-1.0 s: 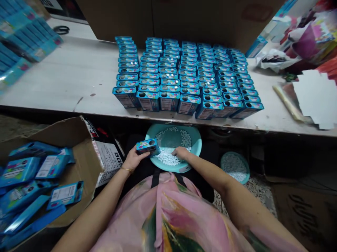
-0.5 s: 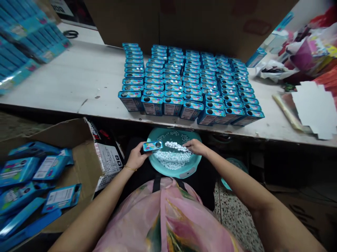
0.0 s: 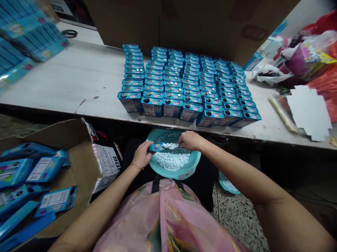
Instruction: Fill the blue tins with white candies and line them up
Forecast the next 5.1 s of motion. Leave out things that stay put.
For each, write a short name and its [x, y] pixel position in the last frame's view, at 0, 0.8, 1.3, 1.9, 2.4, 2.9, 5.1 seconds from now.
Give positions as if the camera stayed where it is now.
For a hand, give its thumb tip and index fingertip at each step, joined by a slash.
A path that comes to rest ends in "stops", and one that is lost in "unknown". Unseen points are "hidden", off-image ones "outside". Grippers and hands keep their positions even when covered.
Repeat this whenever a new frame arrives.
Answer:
blue candy tin: [155, 148] [153, 146] [150, 146] [153, 148] [147, 146] [147, 147] [142, 148]
small narrow scoop: [171, 146] [164, 156] [170, 155] [168, 146] [166, 154] [170, 155] [169, 161]
left hand: [154, 152]/[155, 144] [152, 152]/[149, 144] [149, 152]/[146, 144] [151, 153]/[151, 144] [149, 152]/[146, 145] [148, 153]/[144, 145] [146, 154]/[140, 147]
right hand: [183, 144]/[179, 145] [173, 160]/[170, 160] [183, 155]/[179, 154] [182, 144]/[180, 144] [175, 159]/[171, 157] [181, 156]/[177, 155] [179, 161]/[176, 161]

